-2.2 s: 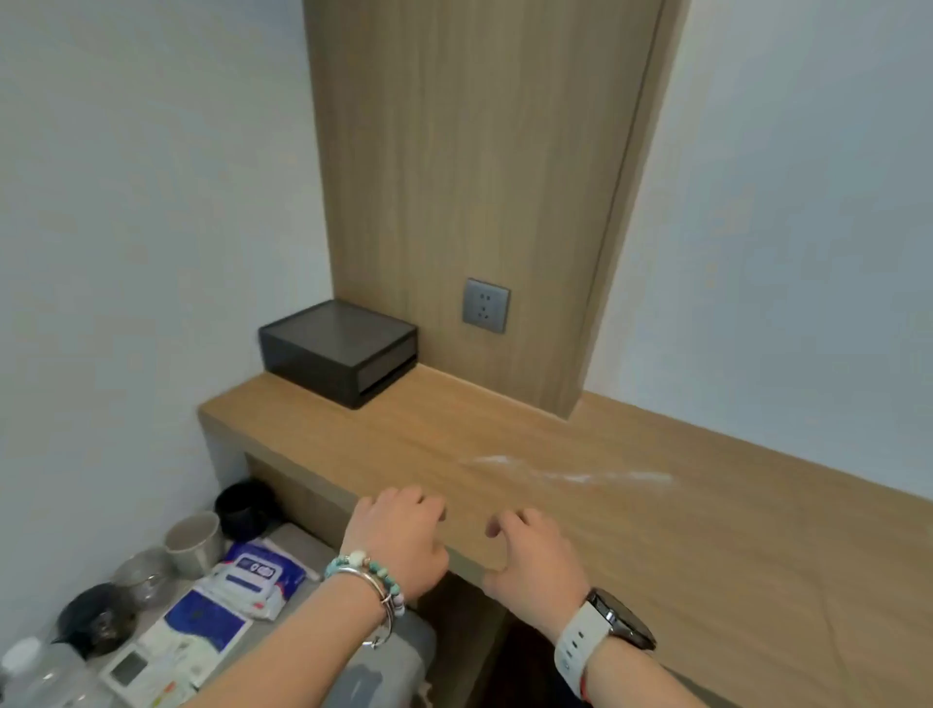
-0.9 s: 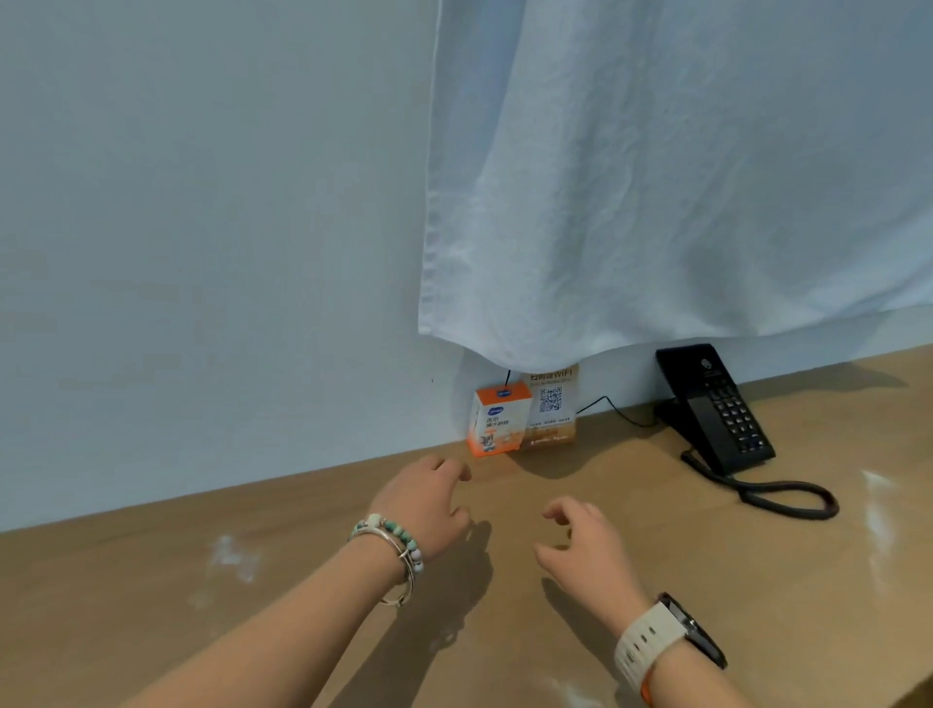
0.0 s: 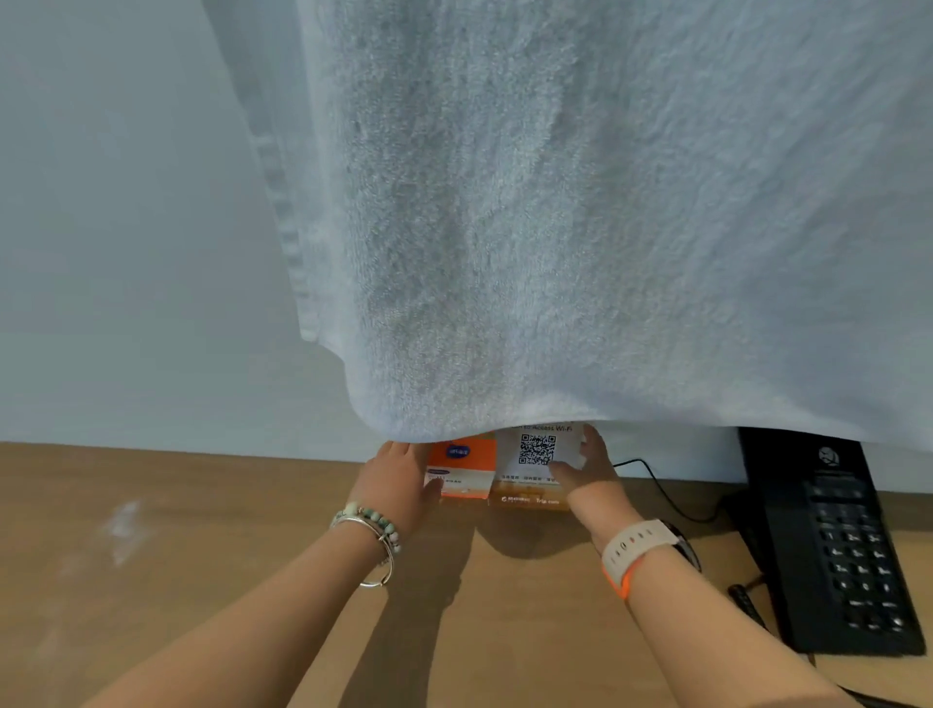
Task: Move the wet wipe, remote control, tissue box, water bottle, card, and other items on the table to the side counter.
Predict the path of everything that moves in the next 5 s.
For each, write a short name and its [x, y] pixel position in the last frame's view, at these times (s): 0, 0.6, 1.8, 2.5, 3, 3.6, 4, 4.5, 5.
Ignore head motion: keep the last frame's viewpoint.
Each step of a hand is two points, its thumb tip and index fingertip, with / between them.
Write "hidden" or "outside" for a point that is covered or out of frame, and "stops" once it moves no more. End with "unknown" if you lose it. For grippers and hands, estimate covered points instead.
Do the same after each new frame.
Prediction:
small orange and white box: [459, 467] [382, 506] hidden hidden hidden hidden hidden hidden hidden
WiFi QR code card: [535, 460] [503, 522] hidden hidden hidden hidden hidden hidden hidden
left hand: [439, 469]/[435, 427] [358, 528]/[356, 478] unknown
right hand: [553, 457]/[581, 420] [545, 517]/[536, 526] unknown

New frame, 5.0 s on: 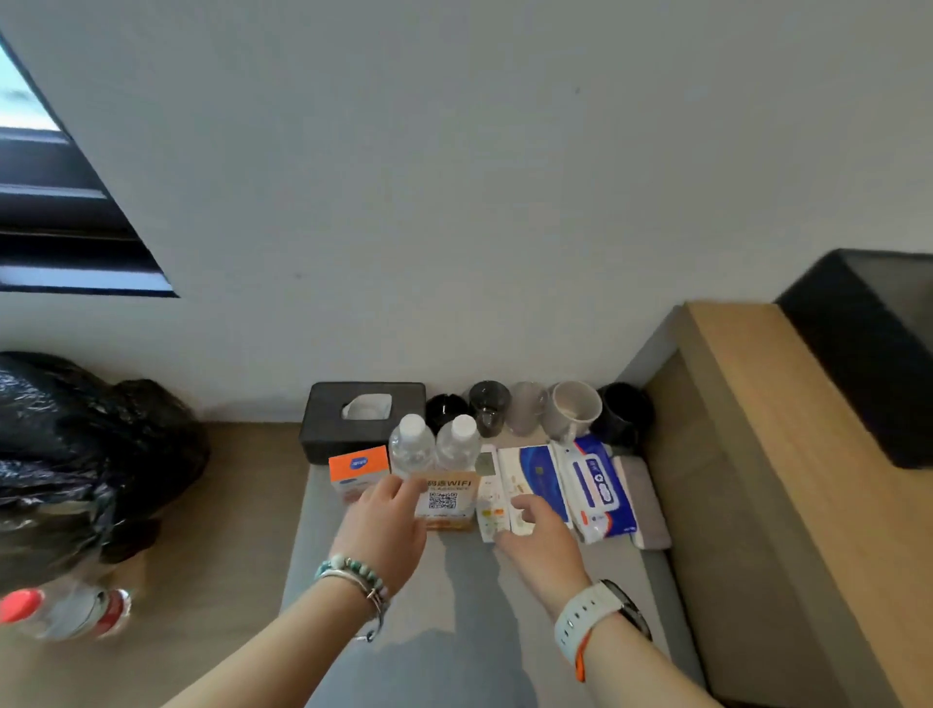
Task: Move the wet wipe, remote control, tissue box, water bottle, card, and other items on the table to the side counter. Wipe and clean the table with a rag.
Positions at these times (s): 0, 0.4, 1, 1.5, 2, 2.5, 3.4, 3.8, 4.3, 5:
left hand: [423, 505]/[428, 469] [594, 623]/[610, 552] unknown
right hand: [497, 530]/[507, 496] [652, 690]/[683, 612] unknown

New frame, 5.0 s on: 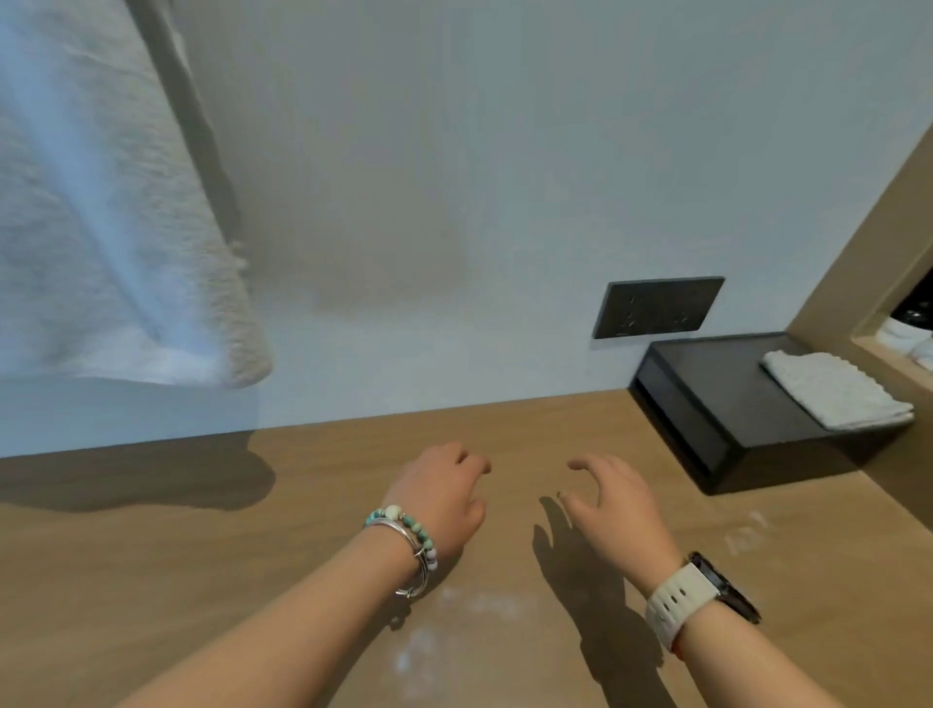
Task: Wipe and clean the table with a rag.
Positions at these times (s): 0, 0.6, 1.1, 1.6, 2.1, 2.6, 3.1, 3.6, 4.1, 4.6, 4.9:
light gray rag: [835, 390] [835, 390] [803, 389] [854, 510] [805, 536] [834, 526] [823, 388] [826, 390] [833, 389] [749, 368] [740, 400]
left hand: [485, 485]/[490, 453] [709, 448]/[698, 417] [792, 472]/[765, 424] [792, 557]/[720, 503] [818, 612]/[688, 519] [843, 619]/[689, 522] [788, 612]/[688, 523] [777, 584]/[680, 517] [734, 557]/[670, 515] [714, 552]/[670, 514] [707, 553]/[672, 514]
right hand: [561, 484]/[561, 453] [790, 416]/[776, 399] [844, 405]/[827, 397] [849, 522]/[843, 504] [839, 551]/[767, 508] [848, 538]/[802, 491] [843, 391]/[833, 385] [836, 385]/[812, 376] [859, 408]/[839, 386] [781, 372]/[764, 362] [788, 383]/[761, 378]

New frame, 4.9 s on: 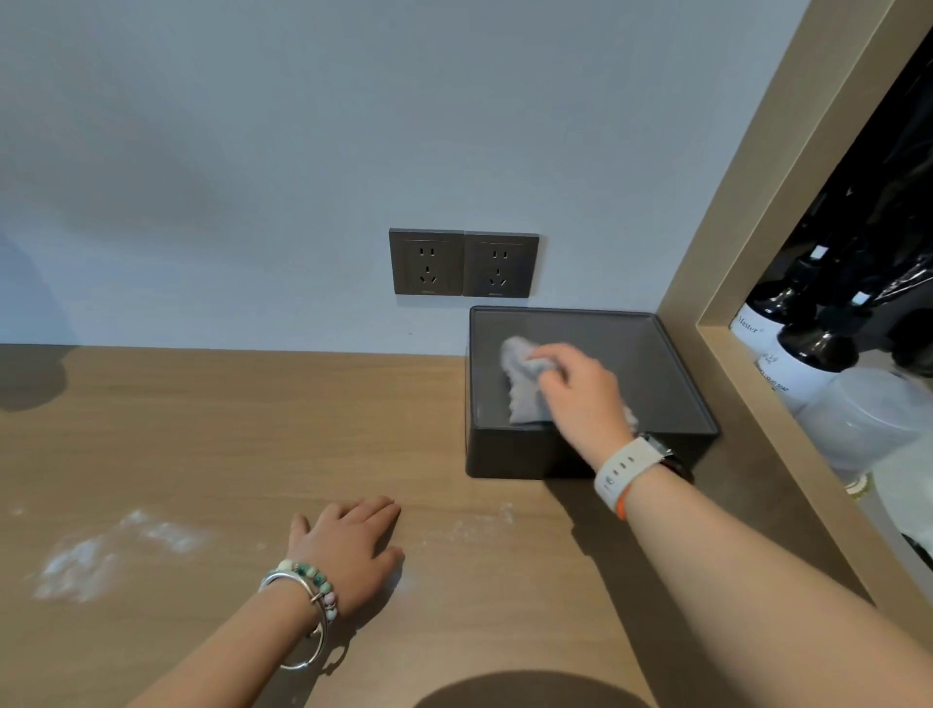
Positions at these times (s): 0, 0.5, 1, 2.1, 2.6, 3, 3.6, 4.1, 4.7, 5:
light gray rag: [542, 384] [522, 397] [660, 516] [557, 604] [483, 585] [411, 552] [533, 513] [421, 499] [500, 595] [433, 669]
left hand: [402, 535]/[406, 491] [391, 530]/[391, 490] [429, 581]/[409, 506] [413, 640]/[392, 503] [333, 669]/[322, 517] [320, 653]/[313, 511] [316, 662]/[315, 512] [310, 664]/[315, 512] [313, 665]/[298, 516] [320, 704]/[309, 569]
right hand: [544, 367]/[520, 357] [515, 401]/[487, 384] [645, 533]/[651, 492] [553, 617]/[537, 557] [466, 605]/[476, 555] [395, 563]/[385, 517] [517, 526]/[513, 484] [409, 511]/[409, 468] [492, 611]/[488, 547] [418, 688]/[406, 612]

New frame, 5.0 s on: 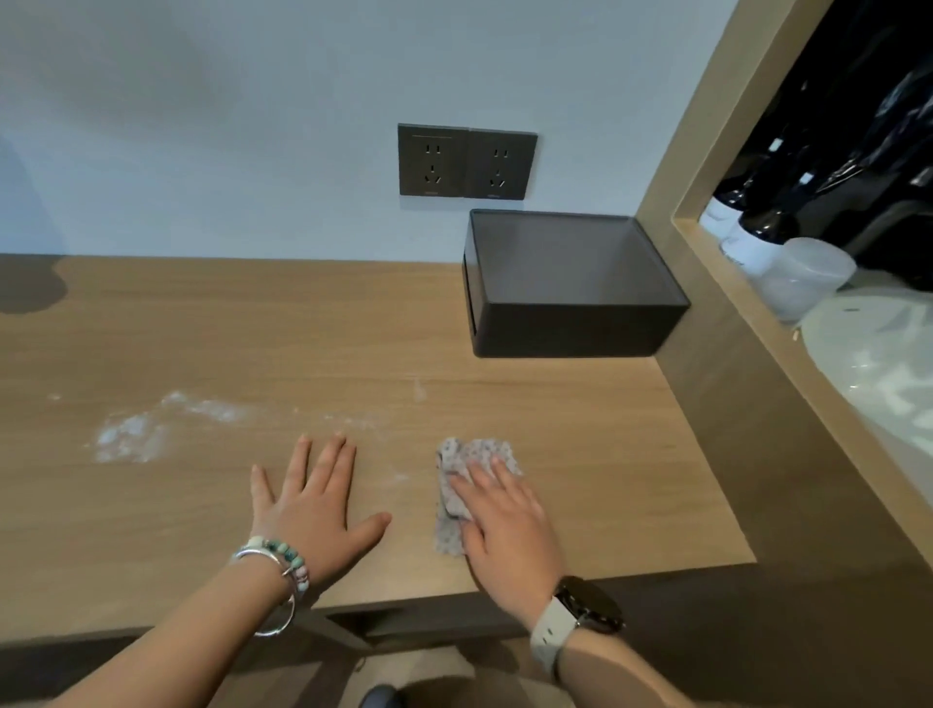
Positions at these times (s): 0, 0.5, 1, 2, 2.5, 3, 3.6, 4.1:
light gray rag: [472, 485] [529, 511] [494, 490] [514, 410] [452, 404] [444, 347] [317, 411] [302, 473]
left hand: [387, 509]/[352, 429] [397, 505]/[352, 441] [374, 533]/[341, 448] [242, 507]/[237, 455] [220, 483]/[203, 436] [201, 474]/[206, 421] [209, 476]/[208, 437] [213, 488]/[209, 460]
right hand: [462, 498]/[446, 447] [493, 550]/[497, 476] [477, 501]/[469, 457] [494, 426]/[506, 395] [445, 410]/[435, 383] [436, 351]/[442, 332] [314, 424]/[295, 392] [297, 475]/[277, 443]

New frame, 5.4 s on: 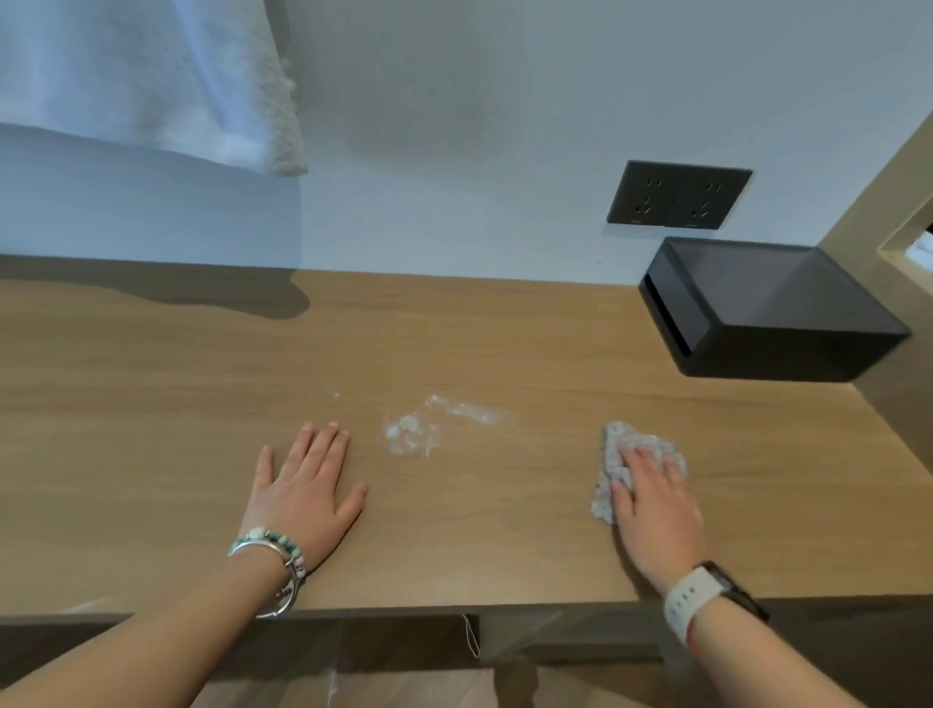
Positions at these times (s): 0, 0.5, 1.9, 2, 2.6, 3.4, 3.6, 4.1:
light gray rag: [634, 467] [587, 427] [612, 346] [622, 326] [602, 299] [466, 344] [537, 309] [536, 332]
left hand: [361, 476]/[344, 416] [346, 443]/[336, 393] [407, 370]/[380, 337] [403, 372]/[378, 338] [405, 375]/[381, 338] [407, 378]/[384, 338] [407, 378]/[384, 339] [386, 380]/[380, 333]
right hand: [618, 473]/[625, 439] [572, 435]/[575, 407] [602, 350]/[602, 324] [612, 332]/[617, 311] [589, 307]/[592, 288] [464, 357]/[441, 339] [524, 317]/[520, 299] [529, 342]/[520, 325]

